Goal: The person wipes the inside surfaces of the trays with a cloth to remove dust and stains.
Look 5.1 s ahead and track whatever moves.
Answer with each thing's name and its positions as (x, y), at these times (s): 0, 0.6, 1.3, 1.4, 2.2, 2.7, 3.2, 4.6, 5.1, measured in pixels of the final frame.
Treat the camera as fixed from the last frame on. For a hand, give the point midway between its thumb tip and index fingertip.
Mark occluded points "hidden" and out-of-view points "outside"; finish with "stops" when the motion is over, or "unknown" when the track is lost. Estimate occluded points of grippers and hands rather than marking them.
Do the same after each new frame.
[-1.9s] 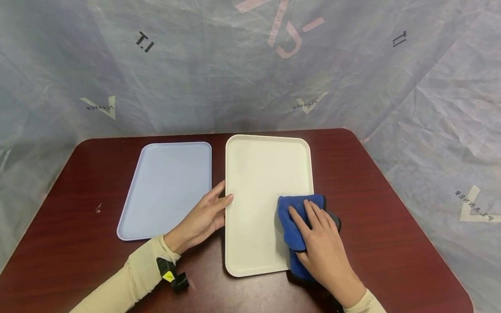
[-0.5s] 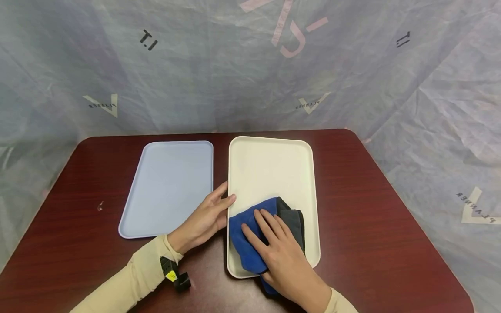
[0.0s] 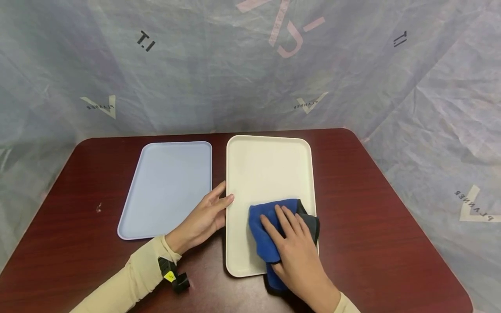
blue and gray cloth: (283, 240) (306, 241) (280, 242) (273, 242) (281, 249) (306, 247) (304, 254) (300, 249) (309, 258)
right hand: (268, 235) (294, 230) (265, 237) (259, 240) (266, 243) (292, 236) (290, 245) (286, 238) (296, 248)

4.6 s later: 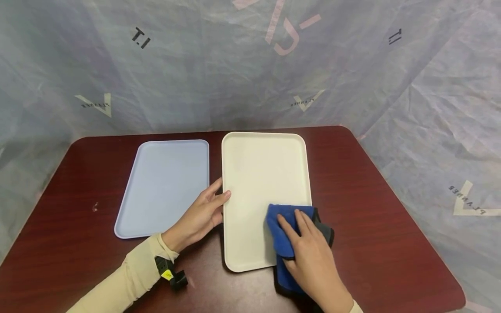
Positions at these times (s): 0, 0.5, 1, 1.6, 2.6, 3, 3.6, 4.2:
blue and gray cloth: (297, 245) (306, 254) (277, 251) (267, 258) (307, 259) (285, 254) (266, 256) (278, 254)
right hand: (283, 235) (293, 245) (262, 249) (251, 265) (294, 252) (269, 253) (249, 264) (262, 256)

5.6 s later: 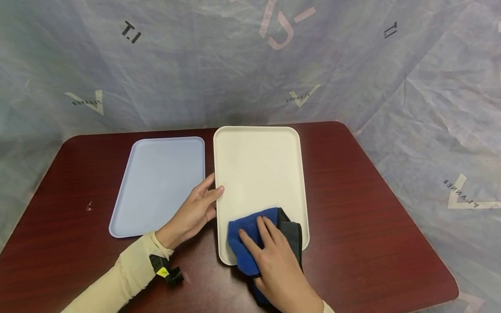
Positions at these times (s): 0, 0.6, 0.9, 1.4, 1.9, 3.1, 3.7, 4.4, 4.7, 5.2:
blue and gray cloth: (266, 250) (261, 254) (279, 250) (297, 257) (275, 253) (268, 258) (298, 259) (284, 265) (258, 268) (262, 268)
right hand: (250, 252) (245, 260) (264, 247) (285, 247) (259, 252) (251, 268) (283, 250) (266, 266) (238, 276) (241, 279)

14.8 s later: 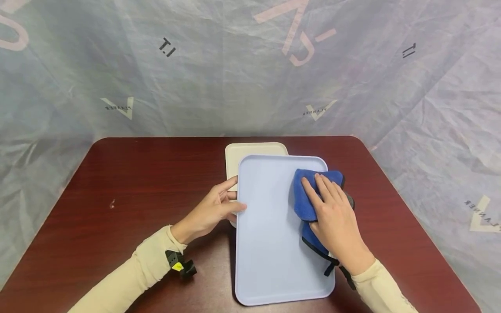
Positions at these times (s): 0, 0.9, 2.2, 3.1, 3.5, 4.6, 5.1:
blue and gray cloth: (321, 209) (281, 196) (319, 209) (296, 211) (277, 205) (315, 216) (311, 222)
right hand: (309, 195) (264, 194) (308, 196) (279, 205) (259, 207) (297, 205) (291, 211)

